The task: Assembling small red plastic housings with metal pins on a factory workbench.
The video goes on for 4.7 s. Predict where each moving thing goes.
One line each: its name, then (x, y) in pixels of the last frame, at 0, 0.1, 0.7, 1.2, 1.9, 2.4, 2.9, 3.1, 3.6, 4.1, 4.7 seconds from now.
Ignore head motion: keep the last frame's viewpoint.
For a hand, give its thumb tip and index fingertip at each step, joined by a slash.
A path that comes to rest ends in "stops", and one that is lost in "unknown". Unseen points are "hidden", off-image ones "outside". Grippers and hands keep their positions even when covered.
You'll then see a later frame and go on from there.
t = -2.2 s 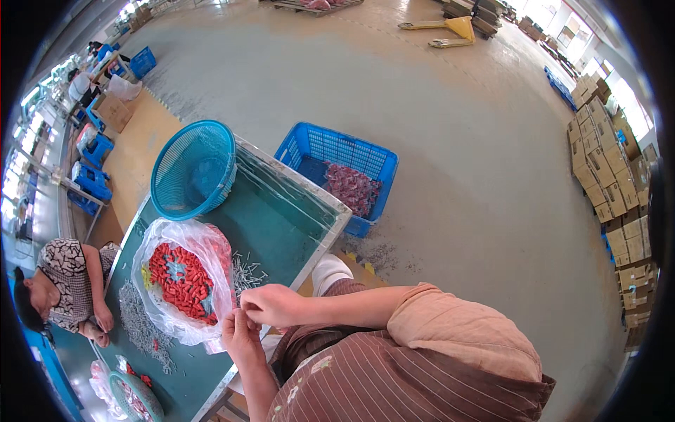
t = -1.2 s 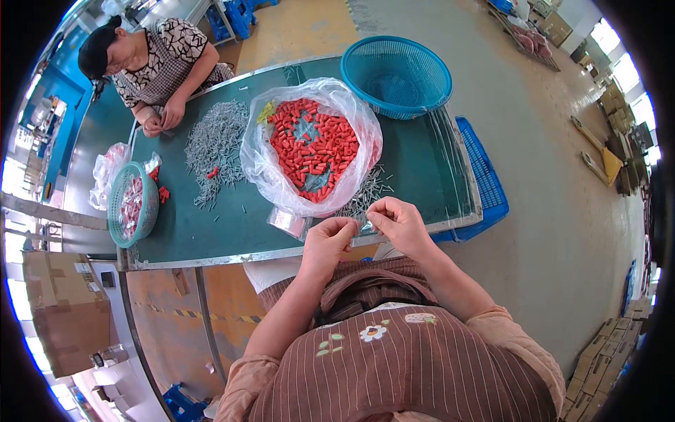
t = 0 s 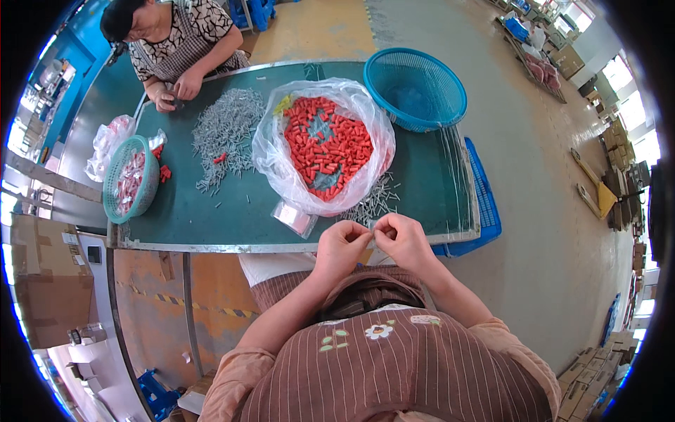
small clear zip bag: (372, 235) (370, 235) (346, 223) (330, 228) (355, 242) (357, 242) (358, 240) (358, 236) (358, 234) (365, 219) (377, 217)
left hand: (370, 236)/(366, 237) (366, 232)/(363, 234) (340, 227)/(342, 228) (321, 237)/(321, 238) (347, 247)/(345, 244) (349, 247)/(347, 245) (347, 244)/(346, 244) (347, 238)/(345, 238) (354, 225)/(352, 226) (359, 218)/(356, 220) (369, 216)/(366, 216)
right hand: (377, 234)/(378, 231) (377, 233)/(379, 229) (357, 228)/(357, 222) (328, 183)/(328, 179) (375, 203)/(374, 195) (374, 208)/(374, 202) (388, 195)/(385, 195) (390, 196)/(386, 194) (393, 194)/(391, 192) (393, 199)/(391, 195) (386, 218)/(381, 215)

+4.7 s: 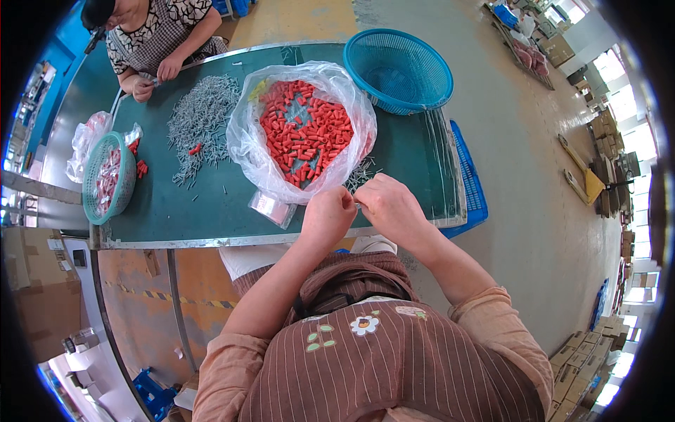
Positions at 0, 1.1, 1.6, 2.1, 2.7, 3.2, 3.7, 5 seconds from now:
small clear zip bag: (358, 205) (349, 198) (331, 217) (312, 219) (320, 201) (329, 199) (335, 199) (353, 224)
small red plastic housings: hidden hidden hidden hidden (318, 199) (328, 199) (334, 200) (353, 228)
left hand: (350, 204)/(347, 203) (338, 196)/(338, 203) (315, 222)/(311, 221) (302, 224)/(300, 227) (318, 201)/(317, 204) (325, 201)/(320, 205) (331, 200)/(327, 206) (345, 216)/(344, 218)
right hand: (368, 206)/(362, 203) (363, 202)/(358, 202) (312, 167)/(313, 164) (310, 169)/(308, 165) (329, 206)/(321, 195) (347, 199)/(335, 186) (345, 205)/(334, 189) (368, 226)/(376, 219)

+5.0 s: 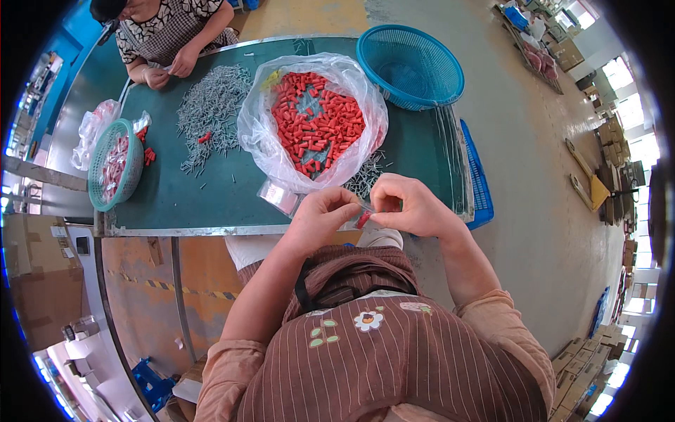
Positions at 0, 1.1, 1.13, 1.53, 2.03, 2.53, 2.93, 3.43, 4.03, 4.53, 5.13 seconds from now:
small clear zip bag: (363, 215) (361, 203) (361, 203) (364, 204) (367, 202) (372, 216) (505, 171) hidden hidden hidden hidden
stack of clear zip bags: (280, 197) (280, 197) (280, 197) (280, 197) (280, 197) (280, 197) (280, 197) (271, 196) (282, 206) (310, 204) (326, 211)
small red plastic housings: (363, 219) (361, 205) (361, 204) (364, 204) (365, 204) (371, 217) (503, 173) hidden hidden hidden hidden
left hand: (355, 208)/(354, 210) (354, 200)/(353, 200) (355, 200)/(353, 200) (357, 202)/(357, 199) (361, 203)/(360, 201) (364, 208)/(364, 210) (298, 215)/(297, 212) (270, 203)/(255, 196) (281, 210)/(277, 200) (319, 212)/(316, 198) (327, 214)/(335, 208)
right hand: (378, 218)/(387, 211) (375, 201)/(375, 199) (375, 202)/(375, 199) (375, 202)/(375, 199) (375, 202)/(375, 199) (387, 211)/(387, 208) (514, 178)/(516, 174) (528, 192)/(528, 187) (362, 219)/(359, 202) (350, 211)/(348, 199) (348, 218)/(345, 208)

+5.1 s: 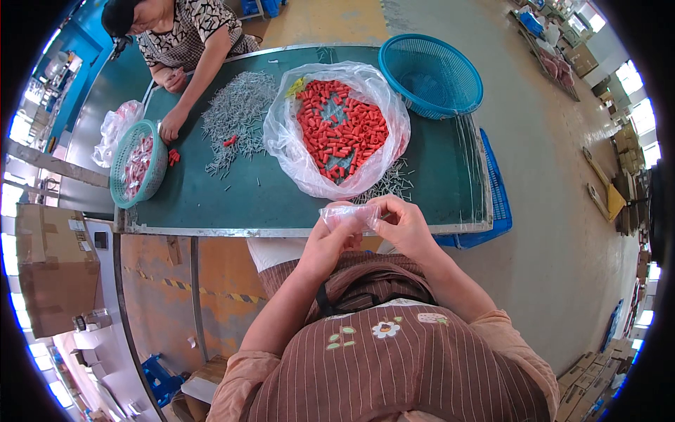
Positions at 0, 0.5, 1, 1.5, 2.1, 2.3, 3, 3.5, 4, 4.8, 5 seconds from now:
stack of clear zip bags: (349, 216) (357, 218) (359, 221) (362, 222) (358, 225) (361, 221) (351, 217) (330, 211) (314, 206) stops
thin bunch of clear zip bags: hidden hidden hidden hidden hidden hidden (377, 196) (397, 188) (357, 237) (357, 235) (362, 223)
left hand: (350, 219)/(358, 213) (333, 208)/(355, 198) (354, 208)/(369, 224) (347, 208)/(362, 228) (351, 214)/(366, 221) (350, 212)/(365, 219) (342, 211)/(353, 218) (330, 207)/(323, 209) (342, 208)/(354, 195) (351, 212)/(362, 203) (353, 214)/(364, 205)
right hand: (371, 223)/(368, 214) (370, 223)/(367, 213) (376, 222)/(376, 213) (381, 220)/(371, 216) (373, 224)/(376, 217) (378, 217)/(381, 211) (382, 195)/(379, 191) (404, 184)/(401, 184) (366, 230)/(363, 226) (362, 224)/(366, 215) (368, 219)/(369, 216)

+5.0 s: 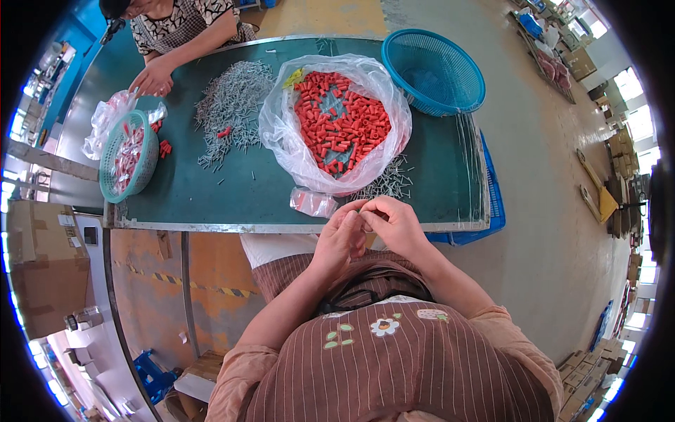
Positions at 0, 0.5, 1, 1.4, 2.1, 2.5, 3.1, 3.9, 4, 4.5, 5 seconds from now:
thin bunch of clear zip bags: (361, 220) (356, 212) (351, 224) (347, 226) (338, 218) (337, 217) (353, 232) (346, 231) (348, 231) (344, 228) (342, 227)
small clear zip bag: hidden hidden (357, 210) (369, 204) (377, 222) (372, 213) (372, 227) (365, 226) (367, 226) (365, 223) (364, 220)
left hand: (352, 211)/(362, 201) (351, 212)/(362, 202) (348, 212)/(353, 218) (342, 215)/(343, 216) (363, 215)/(363, 214) (365, 220)/(362, 222) (373, 233)/(368, 232) (357, 227)/(354, 229) stops
right hand: (367, 216)/(368, 213) (362, 217)/(360, 215) (366, 210)/(362, 211) (378, 205)/(378, 204) (379, 213)/(376, 203) (383, 204)/(381, 194) (379, 228)/(378, 224) (386, 212)/(390, 207) (389, 202)/(397, 195) (392, 194)/(394, 189) (391, 185)/(392, 183)

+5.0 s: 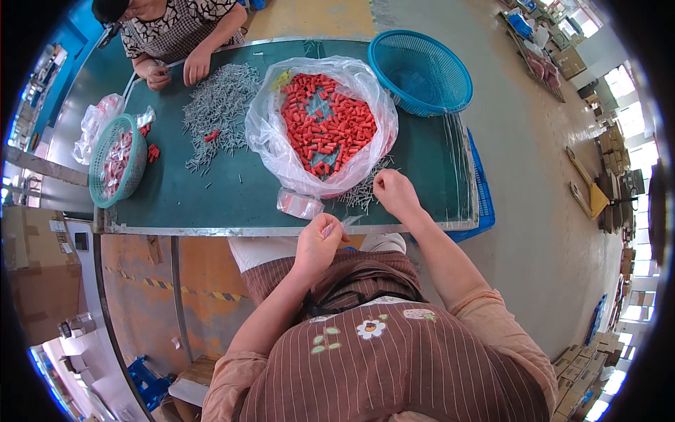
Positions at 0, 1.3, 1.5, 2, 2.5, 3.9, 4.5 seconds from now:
thin bunch of clear zip bags: (329, 229) (335, 221) (336, 215) (342, 210) (345, 203) (283, 209) (265, 223)
small clear zip bag: (351, 222) (360, 221) (358, 215) (361, 213) (363, 206) (322, 210) (304, 222)
pinch of metal pins: hidden (379, 180) (372, 192) (360, 209) (362, 200) hidden hidden
left hand: (341, 227)/(341, 230) (346, 220)/(343, 222) (346, 216)/(342, 217) (355, 212)/(351, 213) (357, 208)/(352, 212) (308, 209)/(306, 215) (291, 216)/(292, 221)
right hand: (378, 186)/(379, 184) (384, 182)/(381, 177) (380, 195)/(376, 190) (369, 209)/(367, 206) (375, 209)/(372, 204) (375, 352)/(341, 341) (364, 307)/(339, 293)

